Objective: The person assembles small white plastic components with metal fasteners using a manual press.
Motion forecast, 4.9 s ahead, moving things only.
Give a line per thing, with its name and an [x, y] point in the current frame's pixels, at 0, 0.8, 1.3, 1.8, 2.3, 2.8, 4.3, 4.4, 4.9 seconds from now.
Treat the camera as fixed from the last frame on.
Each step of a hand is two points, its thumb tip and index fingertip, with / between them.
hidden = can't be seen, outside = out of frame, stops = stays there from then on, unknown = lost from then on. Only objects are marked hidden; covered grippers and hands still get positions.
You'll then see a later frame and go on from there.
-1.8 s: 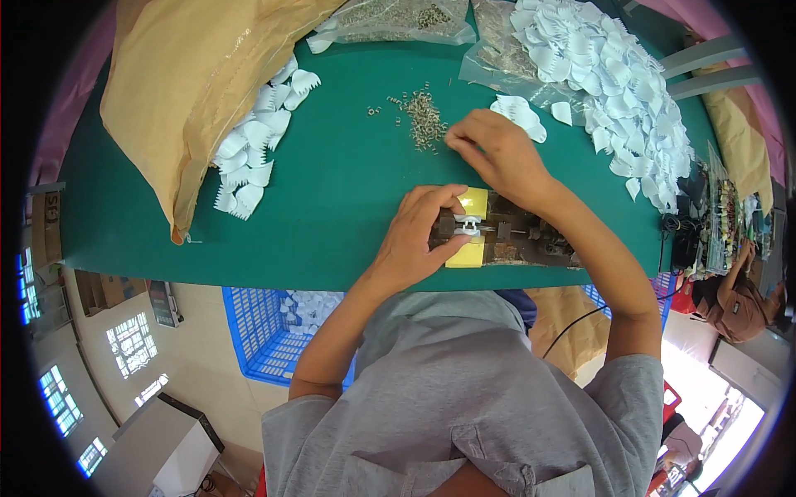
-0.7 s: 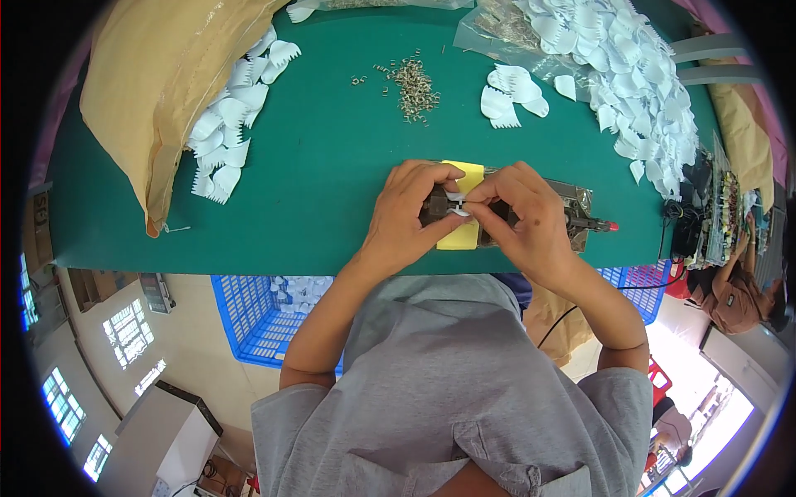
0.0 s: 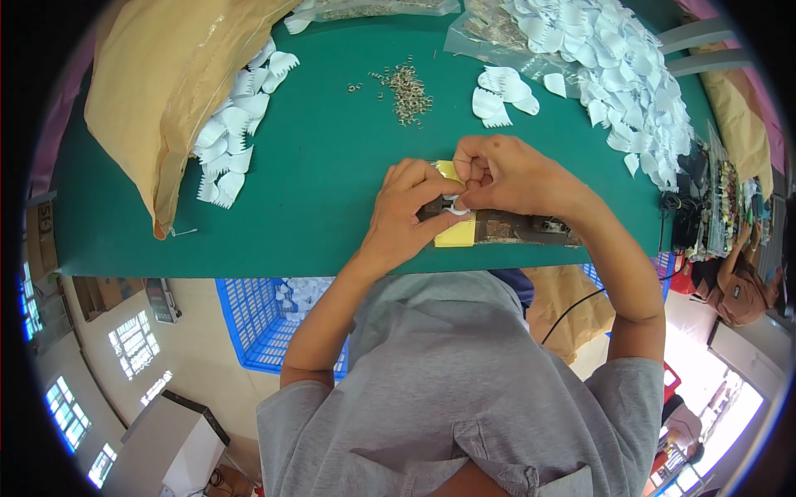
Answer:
white plastic claw clip: [458, 205] [449, 205] [451, 202] [450, 200] [451, 201] [454, 203] [326, 287] hidden hidden
left hand: [464, 220]/[458, 193] [451, 213]/[450, 197] [455, 213]/[452, 197] [457, 209]/[452, 194] [453, 214]/[451, 196] [463, 215]/[454, 197] [346, 307]/[333, 267] [298, 282]/[277, 247] [265, 162]/[259, 152]
right hand: [466, 203]/[470, 180] [601, 175]/[600, 168] [463, 59]/[460, 55] [446, 57]/[441, 53] [444, 73]/[448, 69] [476, 208]/[480, 199] [626, 202]/[610, 208] [630, 197]/[615, 198] [622, 177]/[609, 175]

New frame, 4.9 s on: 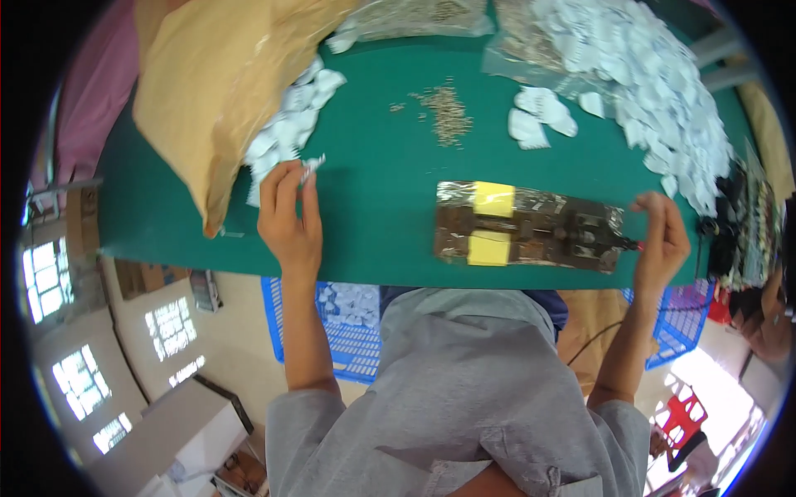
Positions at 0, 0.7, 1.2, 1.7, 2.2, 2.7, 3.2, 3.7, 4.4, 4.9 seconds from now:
white plastic clip half: [311, 165] [492, 245] [485, 232] stops
white plastic clip half: hidden [517, 101] [478, 214] [487, 216] [490, 217] [493, 215] [488, 218] [484, 220] [481, 216] [486, 219]
left hand: [307, 179]/[301, 170] [466, 263]/[474, 246] [472, 234]/[472, 195] [480, 239]/[482, 210] [484, 239]/[480, 213] [490, 237]/[484, 212] unknown
right hand: [653, 198]/[641, 196] [532, 128]/[532, 116] [491, 224]/[494, 220] [505, 243]/[504, 232] [468, 154]/[462, 147] [484, 159]/[483, 151] [499, 225]/[499, 221] [497, 224]/[503, 223] [494, 218]/[498, 211] [554, 141]/[550, 125]

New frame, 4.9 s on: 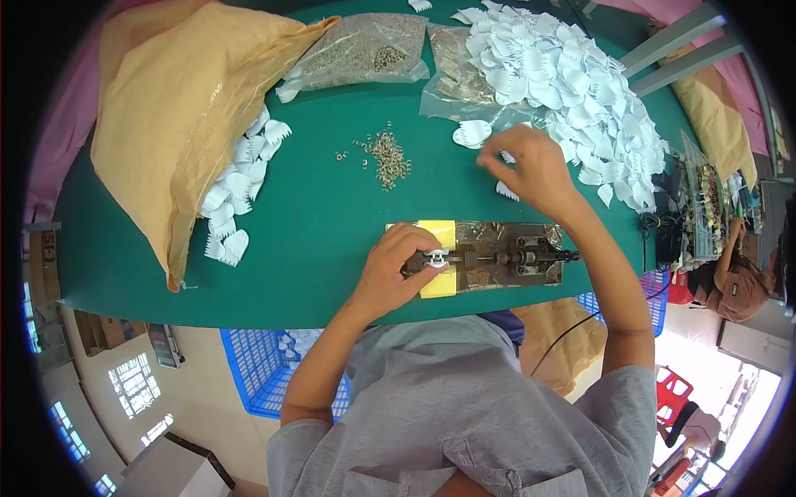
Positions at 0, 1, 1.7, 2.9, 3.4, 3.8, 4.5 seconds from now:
red-handled press lever: [575, 256] [575, 256] [575, 256] [575, 256] [575, 256] [609, 257] [587, 261]
right hand: [496, 174]/[493, 159] [434, 155]/[443, 114] [478, 153]/[485, 146] [465, 266]/[463, 257] [594, 253]/[599, 237] [625, 239]/[609, 239] [597, 248]/[583, 226]

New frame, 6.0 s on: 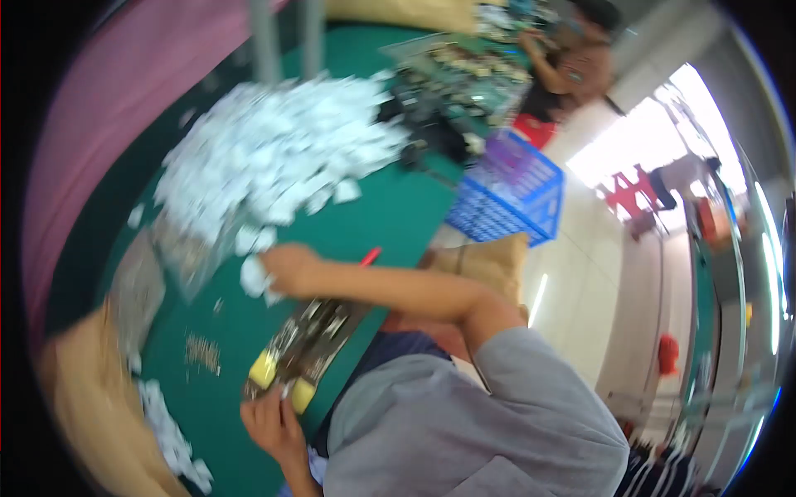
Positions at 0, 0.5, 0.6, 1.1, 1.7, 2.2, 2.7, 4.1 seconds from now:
white plastic clip half: [270, 291] [250, 320] [252, 324] [260, 346] [273, 378] [271, 384] [280, 376] [274, 380]
left hand: [284, 397]/[281, 389] [279, 388]/[268, 382] [280, 390]/[266, 386] [275, 383]/[241, 373] [296, 386]/[262, 374] [294, 386]/[269, 375] [297, 380]/[276, 374] [298, 380]/[278, 375]
right hand: [275, 288]/[271, 273] [254, 318]/[251, 313] [247, 351]/[245, 344] [259, 379]/[252, 375] [298, 366]/[285, 360] [292, 381]/[283, 375] [241, 290]/[240, 285] [227, 326]/[221, 320]

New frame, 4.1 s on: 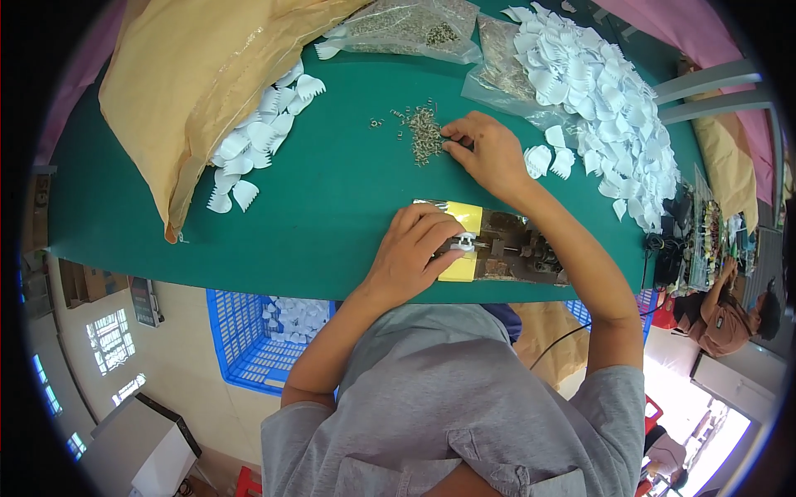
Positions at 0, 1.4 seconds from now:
right hand: [450, 145]/[450, 134] [474, 241]/[471, 229]

